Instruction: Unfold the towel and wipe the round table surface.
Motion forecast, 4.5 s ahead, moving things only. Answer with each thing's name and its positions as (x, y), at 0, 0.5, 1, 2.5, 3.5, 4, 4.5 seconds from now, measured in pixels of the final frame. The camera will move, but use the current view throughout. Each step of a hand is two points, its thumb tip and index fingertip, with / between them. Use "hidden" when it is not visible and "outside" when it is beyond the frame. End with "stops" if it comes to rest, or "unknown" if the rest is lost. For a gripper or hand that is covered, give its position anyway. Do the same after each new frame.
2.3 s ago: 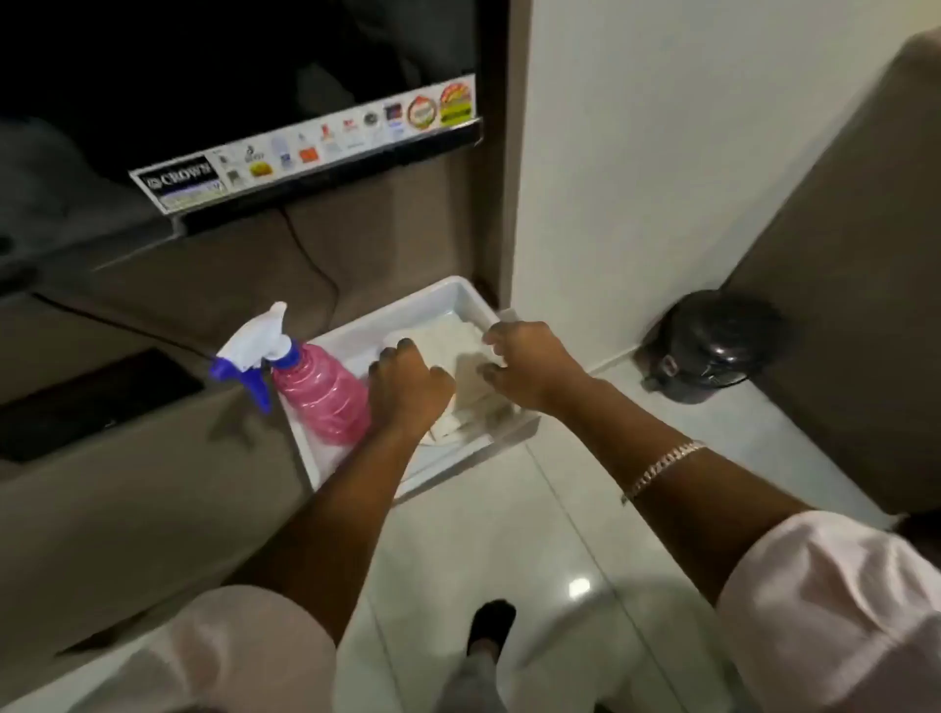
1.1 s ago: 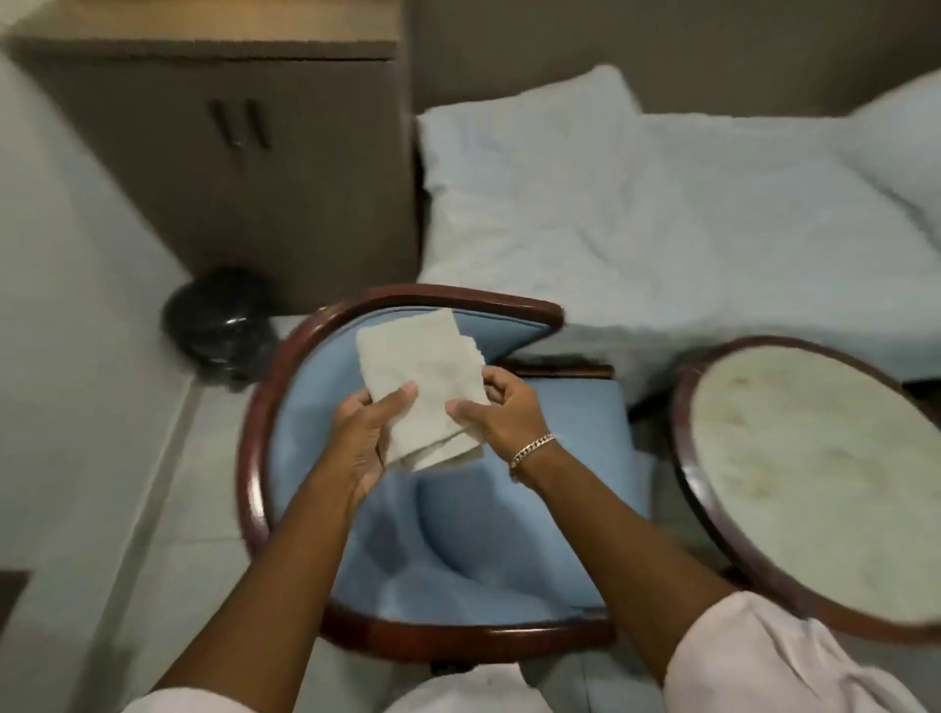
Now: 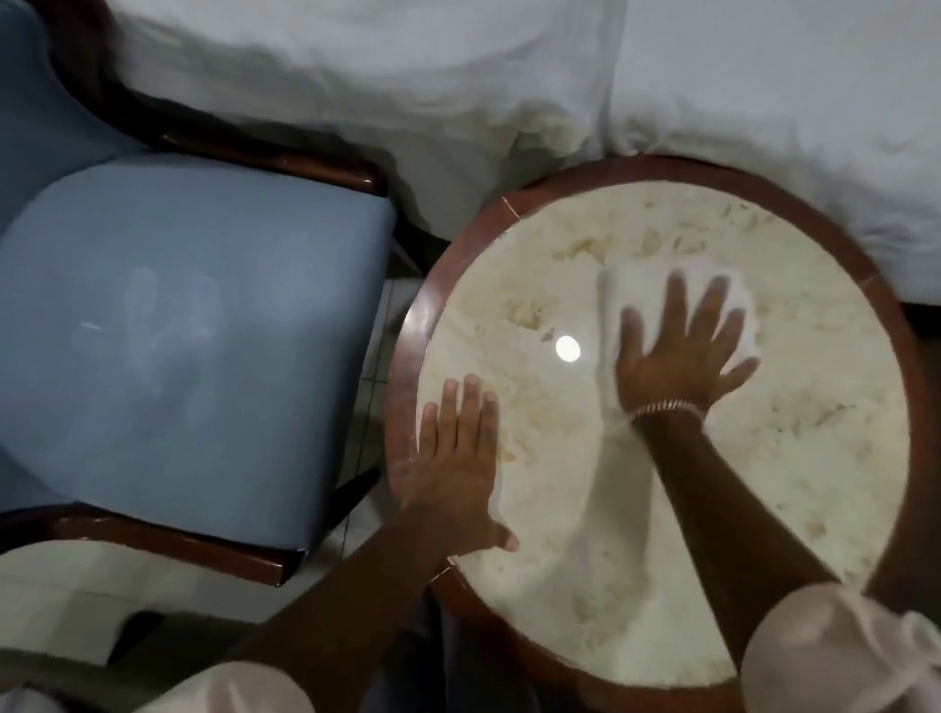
white folded towel: (679, 326) (636, 256) (507, 286) (519, 562) (727, 606) (713, 454) (570, 372)
left hand: (523, 536)/(482, 390) (524, 535)/(484, 387) (567, 319)/(538, 259) (558, 576)/(517, 523) (519, 409)/(505, 331) (518, 412)/(501, 336) (450, 445)/(449, 372)
right hand: (635, 317)/(682, 281) (588, 246)/(632, 211) (592, 327)/(621, 279) (571, 354)/(602, 299) (685, 562)/(747, 537) (657, 423)/(714, 382) (518, 359)/(555, 313)

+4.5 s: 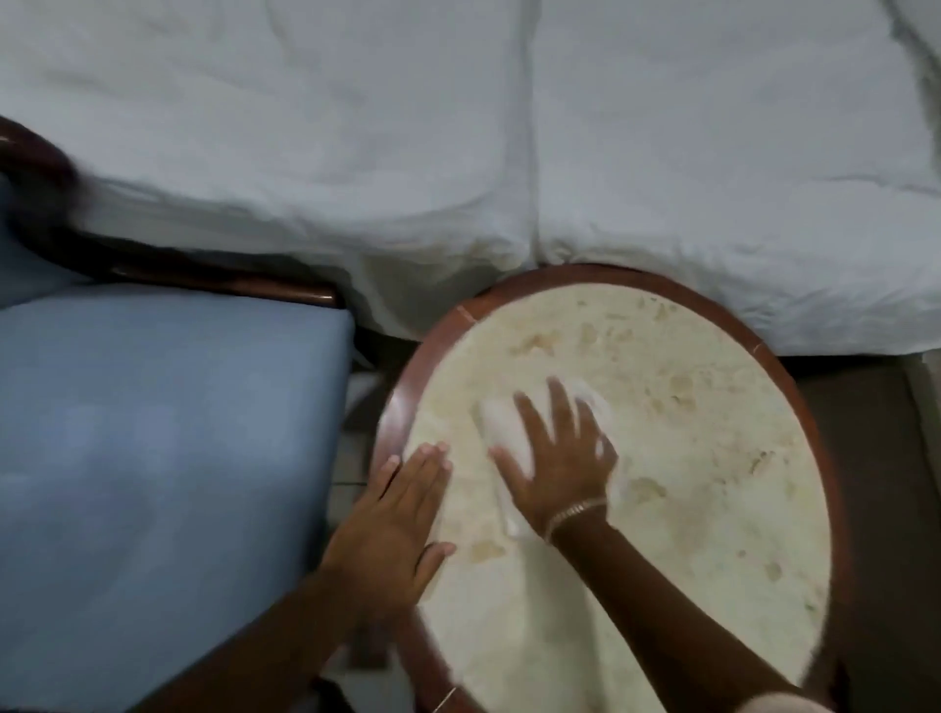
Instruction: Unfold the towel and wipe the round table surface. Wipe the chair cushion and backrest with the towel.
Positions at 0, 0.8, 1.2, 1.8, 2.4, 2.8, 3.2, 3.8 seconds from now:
white folded towel: (547, 453) (195, 496) (45, 546) outside (126, 420) (46, 644) outside outside
left hand: (448, 543)/(435, 468) outside outside outside outside outside outside outside
right hand: (500, 447)/(525, 400) (151, 567)/(131, 502) (10, 613)/outside outside (62, 459)/(72, 395) outside outside outside

